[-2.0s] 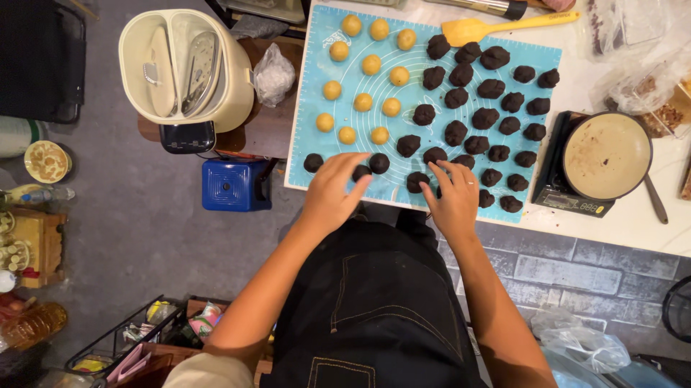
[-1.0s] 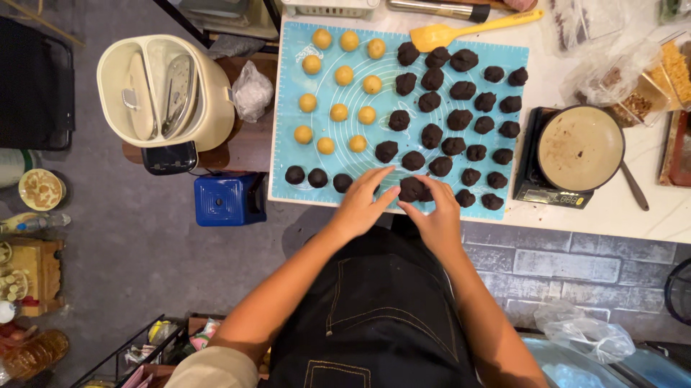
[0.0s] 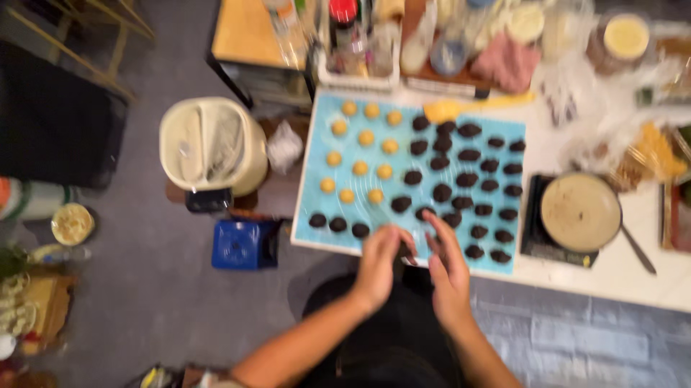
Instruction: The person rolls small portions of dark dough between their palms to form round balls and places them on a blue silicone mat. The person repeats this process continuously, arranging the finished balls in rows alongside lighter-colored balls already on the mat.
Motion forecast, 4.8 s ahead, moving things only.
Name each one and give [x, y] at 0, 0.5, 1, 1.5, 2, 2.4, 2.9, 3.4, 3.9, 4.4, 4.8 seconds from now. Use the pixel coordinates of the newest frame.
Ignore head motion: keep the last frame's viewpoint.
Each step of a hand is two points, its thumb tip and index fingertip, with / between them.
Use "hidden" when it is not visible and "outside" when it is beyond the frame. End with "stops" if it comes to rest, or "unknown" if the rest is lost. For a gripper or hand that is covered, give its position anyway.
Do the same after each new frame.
dark dough portion: [404, 251] [410, 273] [418, 301] [429, 339] [427, 327] [425, 317] [442, 342] [465, 329] [431, 303] [426, 302] [422, 301]
left hand: [397, 229]/[411, 240] [419, 328]/[429, 268] [440, 337]/[443, 304] [436, 363]/[431, 260] [419, 373]/[446, 266] [405, 360]/[430, 265] [447, 385]/[459, 290] [440, 366]/[456, 275] [445, 333]/[455, 254] [425, 328]/[450, 251] [438, 353]/[451, 264]
right hand: [434, 253]/[434, 217] [448, 301]/[447, 244] [482, 296]/[479, 251] [482, 367]/[500, 292] [487, 385]/[508, 303] [474, 382]/[515, 293] [517, 355]/[577, 326] [516, 375]/[551, 282] [492, 385]/[527, 301] [496, 334]/[508, 247] [477, 356]/[507, 277]

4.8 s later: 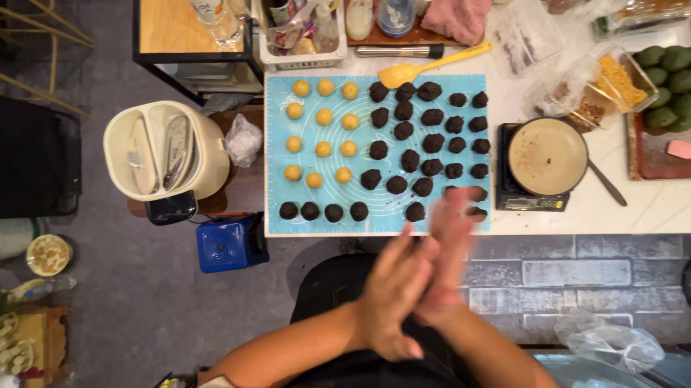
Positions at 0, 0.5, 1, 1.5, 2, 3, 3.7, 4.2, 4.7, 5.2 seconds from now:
dark dough portion: [393, 277] [389, 277] [426, 290] [399, 271] [374, 254] [414, 283] [480, 286] [522, 289] [523, 244] [559, 281]
left hand: [414, 327]/[417, 234] [398, 298]/[397, 208] [409, 322]/[413, 241] [378, 299]/[377, 230] [343, 224]/[378, 195] [386, 284]/[412, 220] [508, 277]/[528, 236] [550, 286]/[559, 224] [480, 230]/[514, 187] [513, 303]/[549, 211]
right hand: [456, 321]/[478, 237] [444, 364]/[467, 271] [459, 339]/[508, 266] [411, 338]/[417, 244] [387, 324]/[407, 235] [421, 298]/[451, 226] [517, 277]/[535, 240] [511, 317]/[552, 264] [583, 254]/[564, 191] [601, 322]/[638, 240]

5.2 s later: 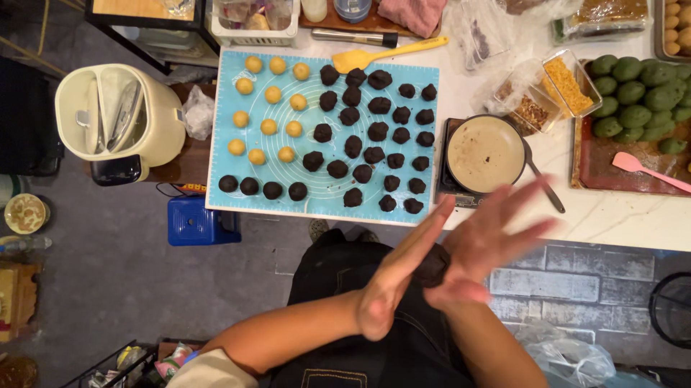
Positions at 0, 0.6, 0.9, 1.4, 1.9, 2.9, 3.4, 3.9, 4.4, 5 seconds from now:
dark dough portion: [431, 265] [430, 265] [399, 265] [390, 268] [412, 245] [368, 254] [398, 248] [427, 242] [372, 231] [403, 264]
left hand: [362, 278]/[429, 195] [370, 249]/[426, 196] [362, 207]/[400, 232] [342, 195]/[376, 242] [379, 279]/[422, 245] [361, 206]/[368, 241] [447, 299]/[449, 230] [426, 276]/[429, 238] [354, 201]/[368, 215] [428, 280]/[425, 220]
right hand: [471, 310]/[524, 233] [494, 297]/[541, 209] [476, 318]/[532, 243] [450, 289]/[436, 227] [442, 218]/[413, 210] [439, 270]/[417, 221] [441, 208]/[404, 196] [450, 201]/[434, 229] [390, 294]/[388, 224] [433, 274]/[435, 203]

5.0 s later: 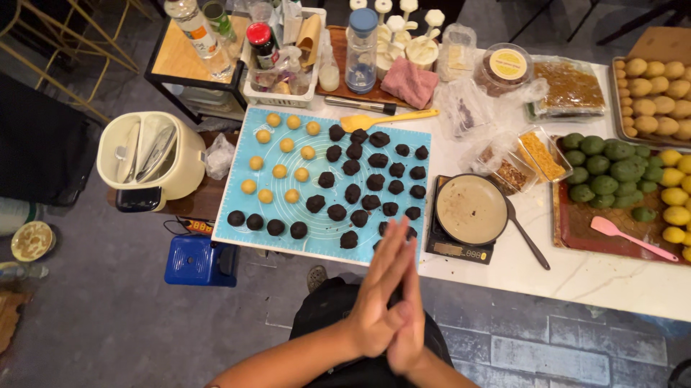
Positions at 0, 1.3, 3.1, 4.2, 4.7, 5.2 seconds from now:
dark dough portion: [395, 296] [448, 344] [393, 291] [372, 254] [382, 272] [394, 295]
left hand: [418, 313]/[415, 255] [458, 345]/[490, 318] [375, 287]/[407, 244] [350, 235]/[393, 235] [368, 348]/[399, 272] [335, 359]/[399, 267]
right hand: [422, 305]/[425, 246] [490, 369]/[527, 354] [416, 257]/[427, 234] [417, 257]/[446, 216] [445, 333]/[492, 271] [427, 339]/[506, 286]

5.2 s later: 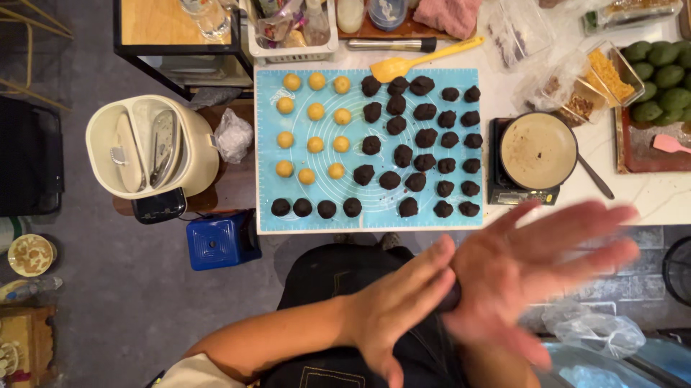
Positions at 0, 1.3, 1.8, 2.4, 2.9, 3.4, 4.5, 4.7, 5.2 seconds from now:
dark dough portion: [447, 294] [413, 287] [406, 271] [417, 270] [419, 267] [416, 268] [401, 276] [399, 277] [440, 289]
left hand: [398, 385]/[446, 259] [407, 343]/[429, 234] [395, 298]/[417, 207] [406, 281]/[445, 199] [408, 278]/[465, 216] [420, 296]/[436, 212] [409, 361]/[442, 262] [392, 311]/[419, 213] [405, 318]/[439, 237]
right hand: [503, 352]/[575, 263] [442, 320]/[475, 226] [421, 327]/[469, 247] [464, 306]/[467, 209] [503, 347]/[490, 235] [490, 333]/[499, 227] [476, 357]/[521, 264] [483, 325]/[519, 248] [568, 313]/[566, 211]

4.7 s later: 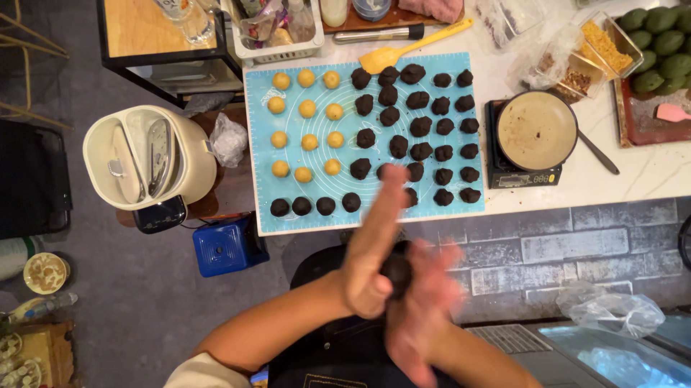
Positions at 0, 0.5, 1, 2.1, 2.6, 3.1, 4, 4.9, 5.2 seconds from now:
dark dough portion: [394, 276] [435, 286] [423, 248] [377, 225] [403, 245] [446, 310] [429, 277] hidden hidden
left hand: [387, 311]/[411, 210] [400, 317]/[433, 233] [409, 253]/[433, 220] [351, 201]/[385, 220] [391, 246]/[422, 177] [444, 343]/[472, 262] [456, 342]/[461, 252] [457, 352]/[472, 275] [446, 318]/[459, 242]
right hand: [482, 319]/[517, 239] [566, 305]/[562, 199] [510, 246]/[517, 192] [422, 263]/[414, 231] [434, 251]/[439, 181] [518, 351]/[543, 250] [495, 333]/[520, 234] [457, 289]/[483, 215] [444, 312]/[472, 233]

